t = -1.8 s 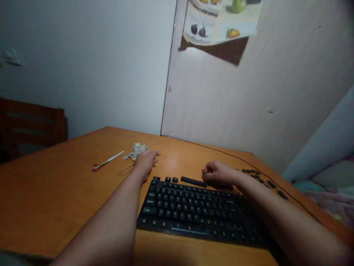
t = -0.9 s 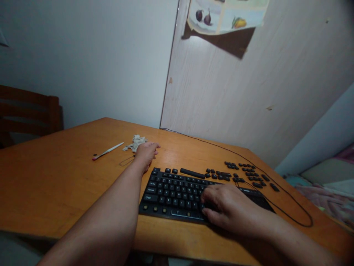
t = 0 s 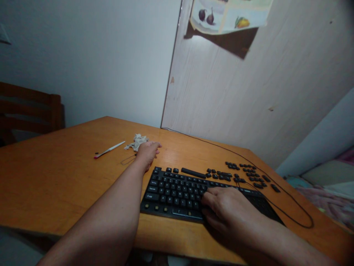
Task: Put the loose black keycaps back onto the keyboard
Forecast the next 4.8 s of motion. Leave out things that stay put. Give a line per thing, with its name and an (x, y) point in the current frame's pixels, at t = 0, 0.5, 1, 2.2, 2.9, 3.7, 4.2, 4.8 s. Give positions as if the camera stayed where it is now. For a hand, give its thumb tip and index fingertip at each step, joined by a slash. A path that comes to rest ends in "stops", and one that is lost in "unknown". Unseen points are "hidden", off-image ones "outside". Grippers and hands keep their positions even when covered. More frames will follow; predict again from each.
right hand: (208, 210)/(210, 214) (208, 210)/(211, 217) (207, 208)/(209, 215) (218, 225)/(201, 206) (218, 226)/(203, 211) (217, 171)/(215, 170) (210, 171)/(209, 170) (210, 171)/(208, 170)

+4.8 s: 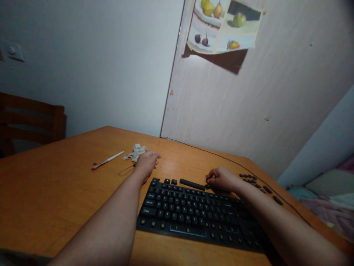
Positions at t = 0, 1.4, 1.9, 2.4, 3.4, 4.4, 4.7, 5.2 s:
small black keycap: (209, 180) (209, 221) stops
right hand: (210, 182)/(208, 180) (216, 226)/(218, 235) (214, 224)/(219, 234) (222, 234)/(209, 222) (229, 246)/(214, 225) (226, 245)/(211, 227) (243, 241)/(228, 224) (235, 188)/(229, 187)

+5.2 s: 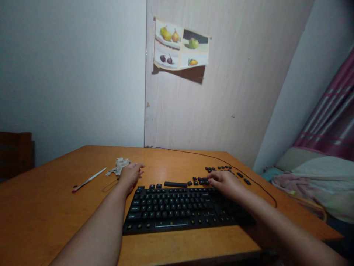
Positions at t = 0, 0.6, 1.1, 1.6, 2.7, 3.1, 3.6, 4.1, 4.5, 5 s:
small black keycap: (195, 179) (195, 178) (195, 179) (194, 192) (194, 211) stops
right hand: (211, 180)/(207, 180) (197, 180)/(195, 177) (197, 181)/(195, 180) (198, 195)/(195, 194) (200, 214)/(196, 214) (201, 214)/(197, 213) (201, 217)/(197, 216) (213, 231)/(196, 213) (213, 233)/(195, 214) (212, 233)/(198, 217)

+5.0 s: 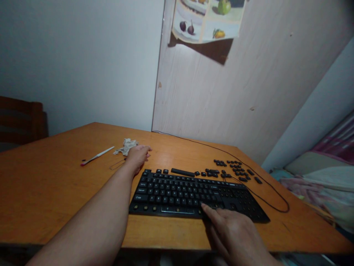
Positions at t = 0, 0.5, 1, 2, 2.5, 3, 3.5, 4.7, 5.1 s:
small black keycap: (207, 170) (207, 170) (207, 170) (206, 168) (205, 168) (208, 199) (207, 201) stops
right hand: (216, 224)/(203, 206) (217, 224)/(203, 209) (216, 170)/(214, 168) (209, 171)/(207, 168) (209, 169)/(208, 169) (215, 203)/(211, 205) (212, 205)/(209, 207) (224, 224)/(207, 203) (226, 220)/(213, 204)

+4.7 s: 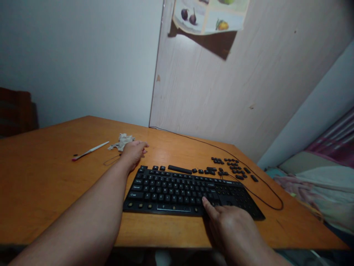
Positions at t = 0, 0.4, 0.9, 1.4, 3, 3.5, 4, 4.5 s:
right hand: (220, 221)/(204, 200) (222, 218)/(210, 202) (218, 219)/(206, 205) (225, 214)/(212, 202) (216, 171)/(213, 171) (213, 168)/(216, 171) (211, 168)/(210, 167) (212, 169)/(212, 170)

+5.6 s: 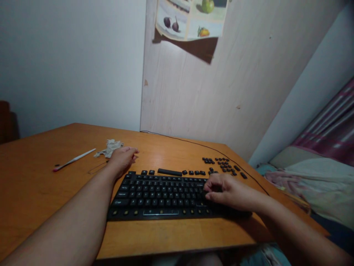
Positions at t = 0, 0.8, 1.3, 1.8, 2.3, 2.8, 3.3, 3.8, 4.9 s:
wide black Shift keycap: (207, 192) (204, 201) stops
right hand: (209, 198)/(210, 196) (206, 205)/(209, 206) (207, 204)/(210, 209) (210, 206)/(207, 209) (211, 209)/(201, 202) (203, 216)/(199, 202) (208, 215)/(201, 204) (224, 213)/(213, 194) (221, 211)/(214, 199)

